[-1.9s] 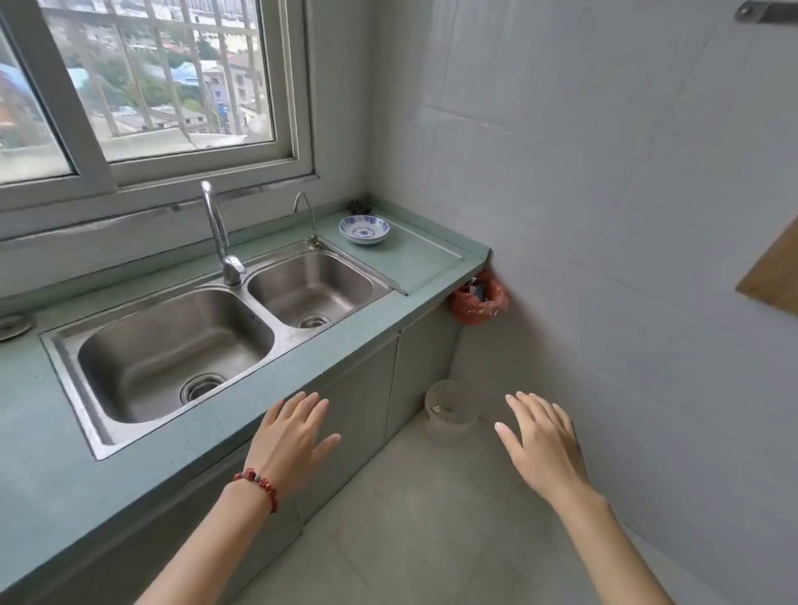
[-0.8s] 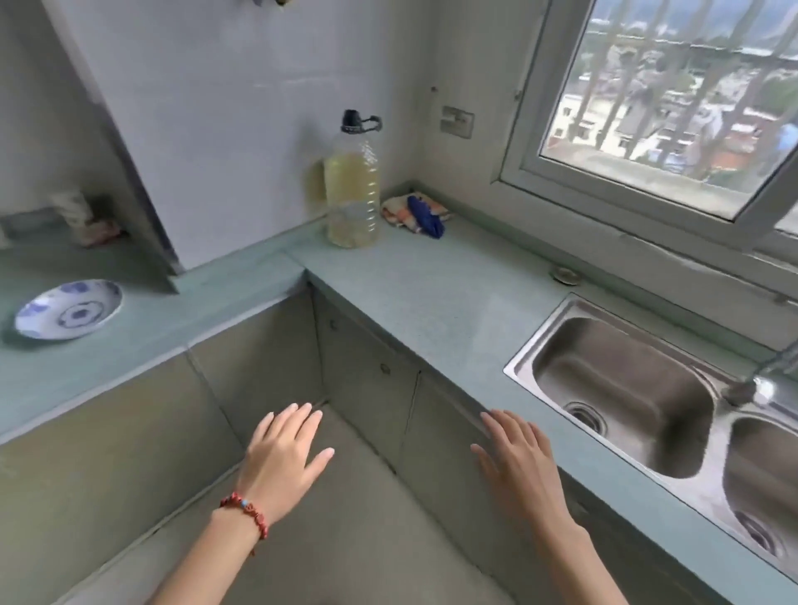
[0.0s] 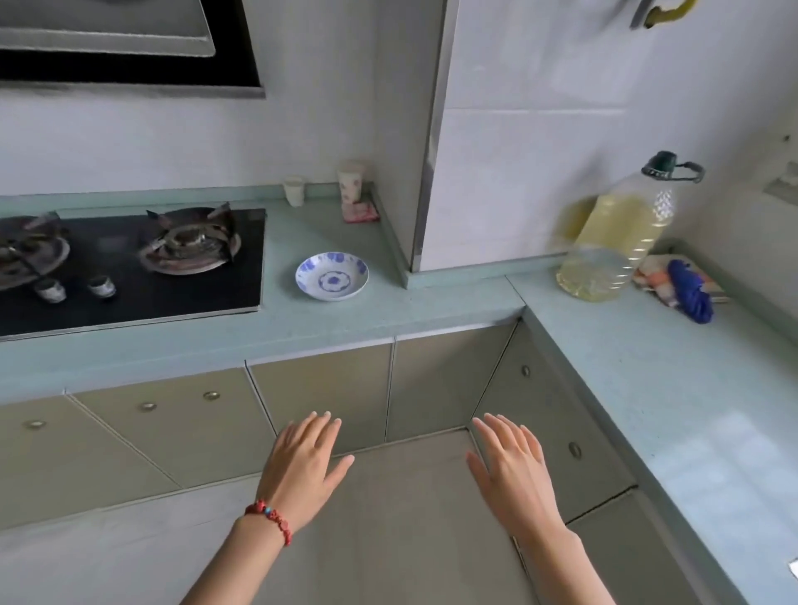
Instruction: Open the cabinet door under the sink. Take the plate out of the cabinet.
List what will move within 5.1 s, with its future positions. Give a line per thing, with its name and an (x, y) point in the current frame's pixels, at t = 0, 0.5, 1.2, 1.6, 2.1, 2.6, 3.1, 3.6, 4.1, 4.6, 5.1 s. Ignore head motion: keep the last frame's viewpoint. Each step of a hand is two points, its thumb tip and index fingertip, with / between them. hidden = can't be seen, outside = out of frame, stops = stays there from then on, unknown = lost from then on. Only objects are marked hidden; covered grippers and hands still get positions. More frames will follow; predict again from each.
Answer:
olive cabinet door with silver edging: (324, 397) (324, 397) hidden hidden (305, 411) (299, 429) (289, 439) (284, 450) (268, 461) (224, 485) (224, 485)
olive cabinet door with silver edging: (443, 380) (443, 380) hidden hidden (469, 364) (483, 370) (497, 387) (511, 402) stops
left hand: (348, 430)/(327, 448) (388, 348)/(369, 371) (383, 345)/(381, 343) (388, 339)/(387, 331) (389, 374)/(387, 370) (381, 414)/(377, 413) (359, 450)/(354, 451) (333, 473)/(331, 474) (283, 502)/(280, 508) (349, 459)/(332, 443) (365, 433)/(351, 421)
right hand: (466, 446)/(473, 411) (450, 360)/(454, 344) (405, 343)/(402, 339) (402, 341)/(404, 330) (420, 365)/(419, 364) (441, 388)/(450, 394) (482, 413)/(485, 418) (537, 430)/(537, 428) (504, 447)/(517, 445) (416, 438)/(420, 430) (401, 417)/(404, 409)

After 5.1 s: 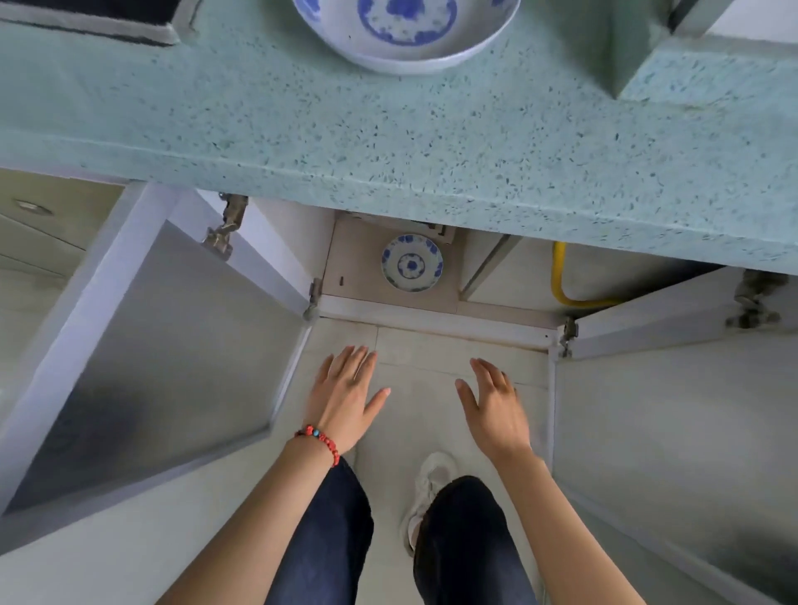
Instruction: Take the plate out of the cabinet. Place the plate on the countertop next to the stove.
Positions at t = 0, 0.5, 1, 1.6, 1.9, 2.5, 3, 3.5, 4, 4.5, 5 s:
blue-and-white floral plate: (413, 263) (413, 263) (413, 263) (409, 273) (407, 283) (402, 299) (402, 316) (409, 419) outside hidden hidden
left hand: (385, 382)/(370, 346) (384, 302)/(376, 281) (377, 267)/(369, 254) (384, 268)/(386, 260) (381, 278)/(383, 268) (366, 298)/(369, 279) (350, 329)/(349, 301) (323, 423)/(313, 387) outside unknown
right hand: (460, 378)/(472, 358) (437, 306)/(447, 293) (433, 275)/(440, 264) (438, 269)/(435, 265) (437, 280)/(436, 272) (443, 301)/(447, 288) (463, 322)/(460, 305) (500, 395)/(493, 367) outside/(352, 582) outside outside

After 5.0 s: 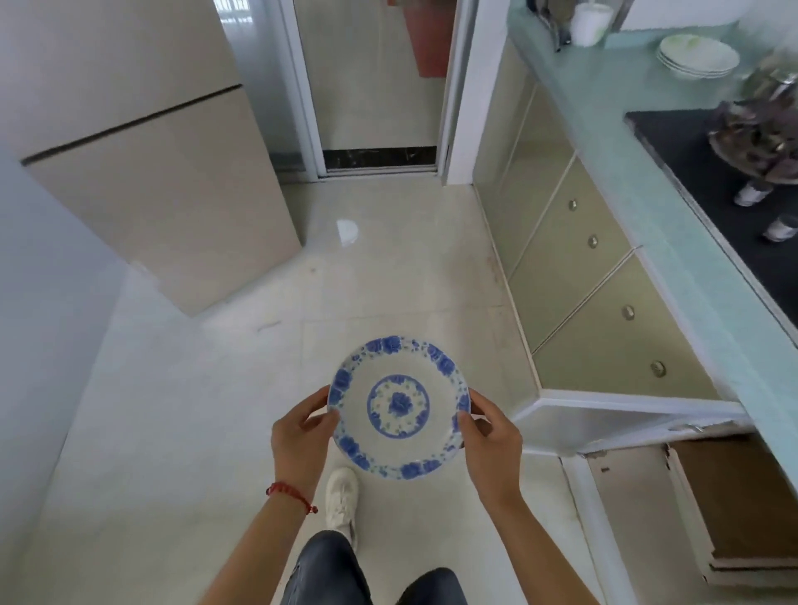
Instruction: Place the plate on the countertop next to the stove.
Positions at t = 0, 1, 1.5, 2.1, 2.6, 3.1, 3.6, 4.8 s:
blue-and-white floral plate: (399, 407) (375, 166) (366, 101) (392, 60) (453, 62) (488, 65) (558, 66) (622, 82)
left hand: (333, 413)/(339, 387) (335, 171)/(333, 161) (332, 100)/(333, 93) (363, 57)/(365, 52) (434, 52)/(439, 49) (476, 54)/(488, 50) (541, 57)/(552, 53) (606, 67)/(616, 64)
right hand: (460, 411)/(459, 387) (416, 164)/(416, 156) (399, 105)/(402, 103) (422, 63)/(424, 61) (473, 76)/(479, 66) (493, 82)/(504, 74) (569, 81)/(580, 73) (634, 97)/(645, 99)

